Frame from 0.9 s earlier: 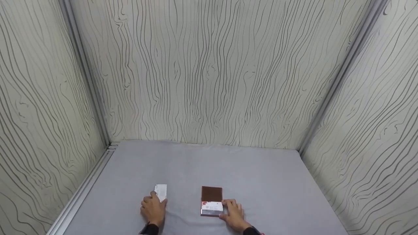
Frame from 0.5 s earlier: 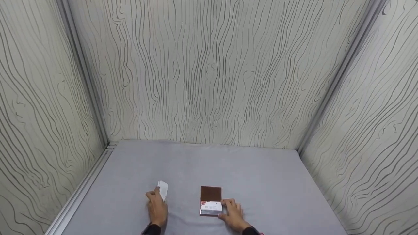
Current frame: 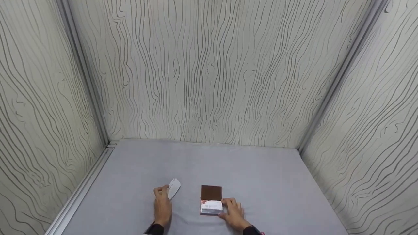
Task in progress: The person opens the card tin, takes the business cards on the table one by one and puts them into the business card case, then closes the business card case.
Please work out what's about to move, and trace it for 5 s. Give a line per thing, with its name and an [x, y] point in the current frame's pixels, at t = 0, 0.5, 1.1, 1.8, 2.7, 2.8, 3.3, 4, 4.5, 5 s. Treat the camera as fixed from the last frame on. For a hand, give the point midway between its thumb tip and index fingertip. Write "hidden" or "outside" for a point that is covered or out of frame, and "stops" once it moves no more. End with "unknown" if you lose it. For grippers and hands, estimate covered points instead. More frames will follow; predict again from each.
white business card: [173, 189] [193, 190] [210, 198] [212, 203] stops
left hand: [173, 199] [191, 196] [208, 199] [209, 203] [213, 206] [213, 207] [214, 210] [209, 212] stops
right hand: [225, 214] [225, 215] [225, 215] [225, 214] [225, 213] [225, 212] [224, 213] [225, 210] [225, 197] [225, 191]

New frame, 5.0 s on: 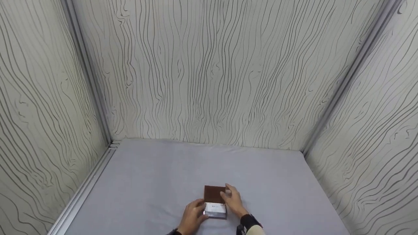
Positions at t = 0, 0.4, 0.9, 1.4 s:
right hand: [228, 194] [229, 199] [229, 209] [228, 215]

